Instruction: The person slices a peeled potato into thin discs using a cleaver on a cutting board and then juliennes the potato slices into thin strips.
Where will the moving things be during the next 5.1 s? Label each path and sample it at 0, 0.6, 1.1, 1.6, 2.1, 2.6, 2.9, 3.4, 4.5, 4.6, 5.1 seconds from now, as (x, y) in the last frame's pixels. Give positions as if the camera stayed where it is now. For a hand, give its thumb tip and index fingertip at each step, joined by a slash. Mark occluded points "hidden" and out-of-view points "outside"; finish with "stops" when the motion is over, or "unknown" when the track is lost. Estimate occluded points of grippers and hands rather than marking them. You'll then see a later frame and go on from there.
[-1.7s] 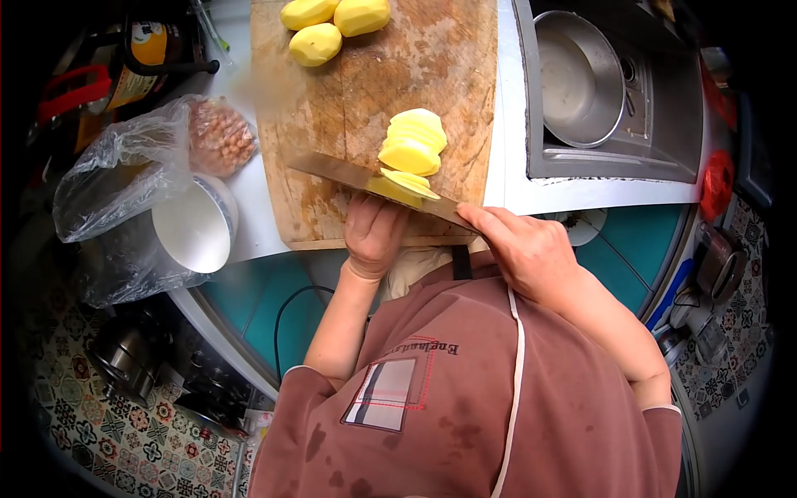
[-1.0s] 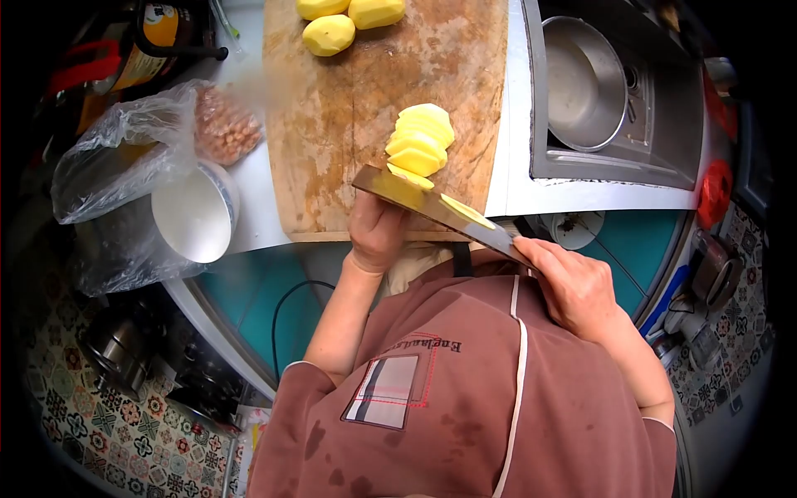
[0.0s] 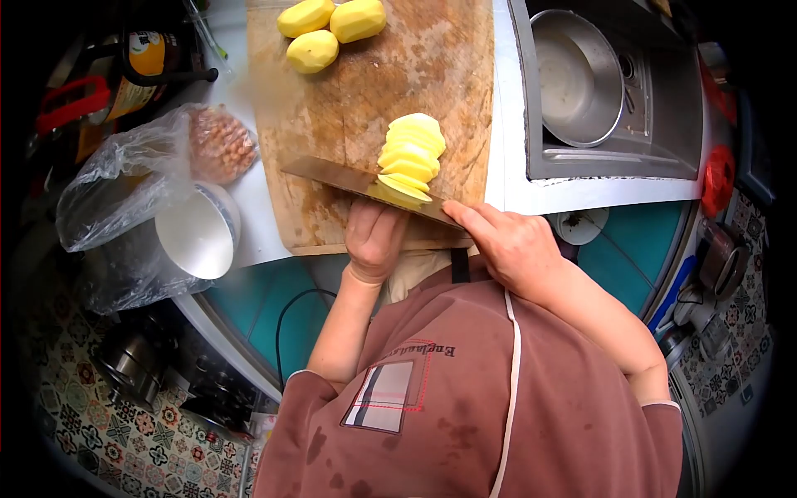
steel cleaver: (380, 190) (414, 197) (453, 224) (454, 196) (455, 197) (436, 212) (450, 232) (447, 232) (393, 203) (422, 213) (443, 230)
single thin potato slice: (403, 189) (442, 205) (479, 226) (472, 223) (466, 220) (459, 218) (478, 231) (476, 232) (421, 204) (448, 216) (470, 230)
right hand: (487, 238)/(456, 207) (513, 253)/(491, 226) (543, 277)/(525, 248) (540, 257)/(525, 233) (540, 258)/(524, 234) (523, 261)/(507, 239) (540, 276)/(523, 252) (539, 276)/(523, 253) (500, 253)/(472, 225) (521, 265)/(496, 238) (535, 278)/(518, 251)

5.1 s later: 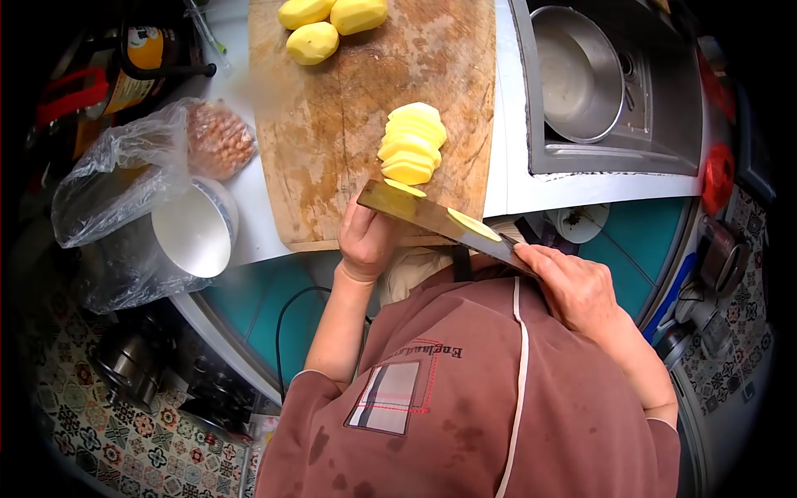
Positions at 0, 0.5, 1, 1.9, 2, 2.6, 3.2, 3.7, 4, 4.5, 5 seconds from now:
steel cleaver: (446, 224) (422, 211) (386, 199) (432, 218) (428, 217) (389, 191) (452, 180) (481, 249) (470, 256) (529, 182) (512, 198)
single thin potato slice: (473, 224) (449, 213) (415, 199) (459, 221) (456, 220) (419, 195) (486, 190) (471, 232) (430, 200) (375, 161) (381, 174)
left hand: (395, 206)/(396, 193) (396, 206)/(397, 193) (395, 208)/(398, 198) (386, 212)/(389, 205) (386, 213)/(389, 206) (395, 205)/(394, 199) (360, 180)/(350, 169) (458, 255)/(465, 228) (423, 225)/(446, 209) (364, 153)/(380, 135) (371, 166)/(385, 156)
right hand: (539, 273)/(522, 245) (519, 260)/(497, 232) (498, 249)/(470, 218) (522, 267)/(509, 243) (520, 267)/(506, 242) (493, 243)/(469, 214) (547, 240)/(530, 218) (539, 265)/(511, 251) (538, 271)/(510, 260) (583, 255)/(580, 229) (571, 255)/(567, 230)

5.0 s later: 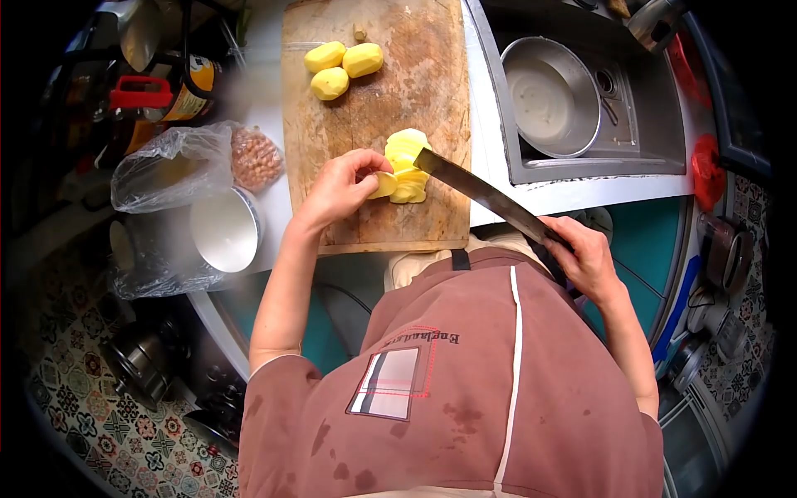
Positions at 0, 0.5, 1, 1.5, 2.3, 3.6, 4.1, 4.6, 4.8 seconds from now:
steel cleaver: (488, 197) (462, 202) (497, 196) (497, 162) (449, 161) (427, 147) (443, 160) (429, 153) (443, 159)
cut peeled potato: (407, 167) (407, 168) (406, 166) (409, 147) (418, 157) hidden (410, 157) (411, 158) (416, 161)
single thin potato slice: (382, 186) (380, 162) hidden hidden hidden hidden hidden hidden hidden
left hand: (374, 179)/(386, 171) (372, 159)/(379, 148) (392, 156)/(388, 134) (431, 169)/(430, 140) (415, 174)/(416, 148) (415, 177)/(417, 153) stops
right hand: (548, 241)/(539, 218) (549, 235)/(535, 220) (557, 243)/(549, 224) (550, 220)/(545, 198) (535, 201)/(505, 175) (506, 183)/(481, 166) (526, 199)/(500, 180) (510, 190)/(485, 173) (514, 194)/(492, 177)

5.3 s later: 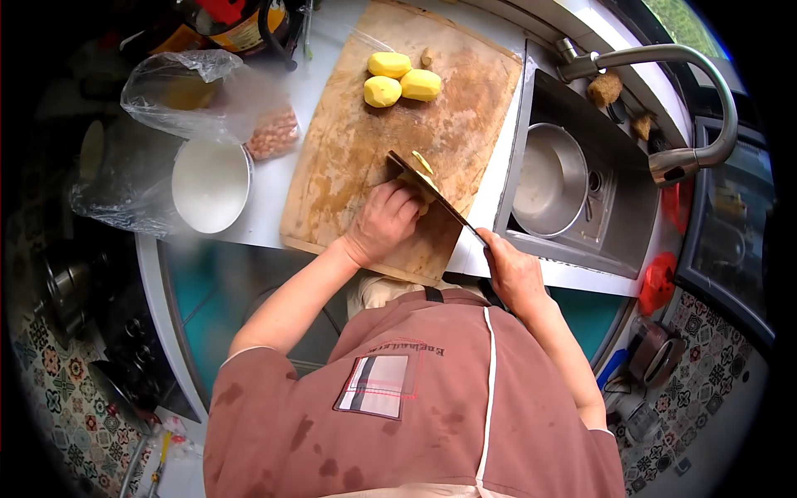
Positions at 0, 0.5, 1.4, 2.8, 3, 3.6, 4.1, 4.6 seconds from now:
steel cleaver: (440, 198) (440, 203) (436, 201) (438, 214) (432, 211) stops
left hand: (410, 214)/(420, 200) (409, 212)/(420, 197) (406, 217)/(416, 207) (400, 219)/(411, 203) stops
right hand: (492, 250)/(480, 231) (500, 261)/(485, 239) (489, 253)/(479, 233) (496, 268)/(481, 244) (492, 266)/(479, 244) (489, 262)/(475, 239) (480, 257)/(469, 236) (488, 266)/(475, 245)

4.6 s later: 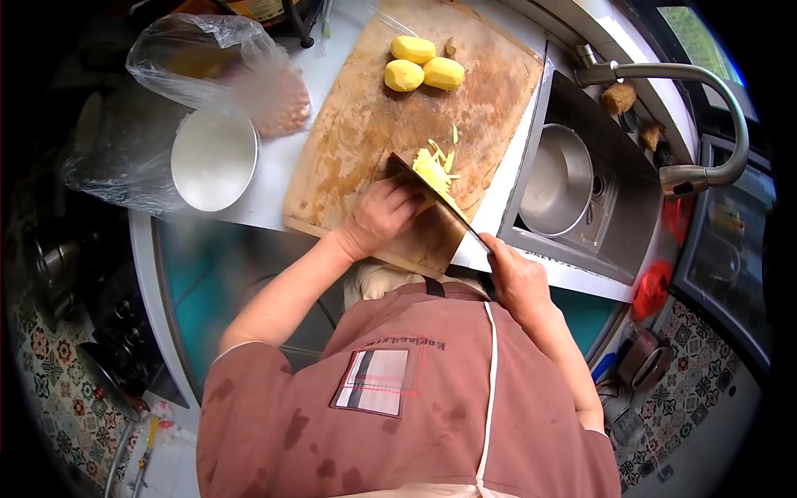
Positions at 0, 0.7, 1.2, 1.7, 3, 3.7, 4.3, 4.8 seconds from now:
left hand: (408, 210)/(421, 198) (404, 219)/(414, 207) (404, 214)/(417, 201) (404, 215)/(416, 203) (403, 222)/(417, 211) (386, 228)/(399, 217) (389, 222)/(403, 213) (393, 221)/(406, 213)
right hand: (498, 262)/(487, 240) (485, 250)/(477, 230) (491, 262)/(480, 239) (488, 262)/(478, 240) (487, 261)/(477, 239) (477, 257)/(468, 235) stops

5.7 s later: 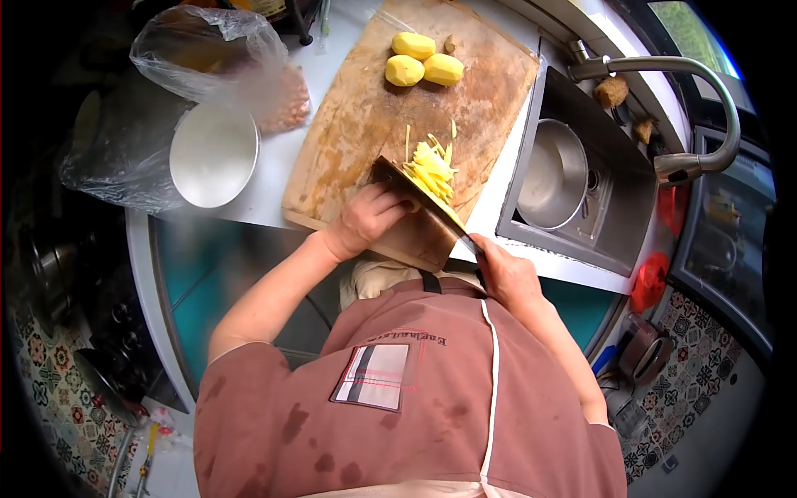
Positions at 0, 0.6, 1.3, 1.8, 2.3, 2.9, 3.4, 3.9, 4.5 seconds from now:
left hand: (393, 215)/(410, 205) (391, 216)/(407, 205) (387, 219)/(401, 207) (386, 217)/(404, 205) (388, 217)/(403, 206) (385, 217)/(401, 206) (385, 220)/(398, 210) stops
right hand: (481, 257)/(472, 236) (480, 259)/(470, 238) (474, 254)/(466, 231) (479, 260)/(468, 240) (479, 262)/(469, 240) (475, 260)/(467, 239) (473, 266)/(467, 244) (466, 258)/(463, 237) (465, 271)/(460, 247)

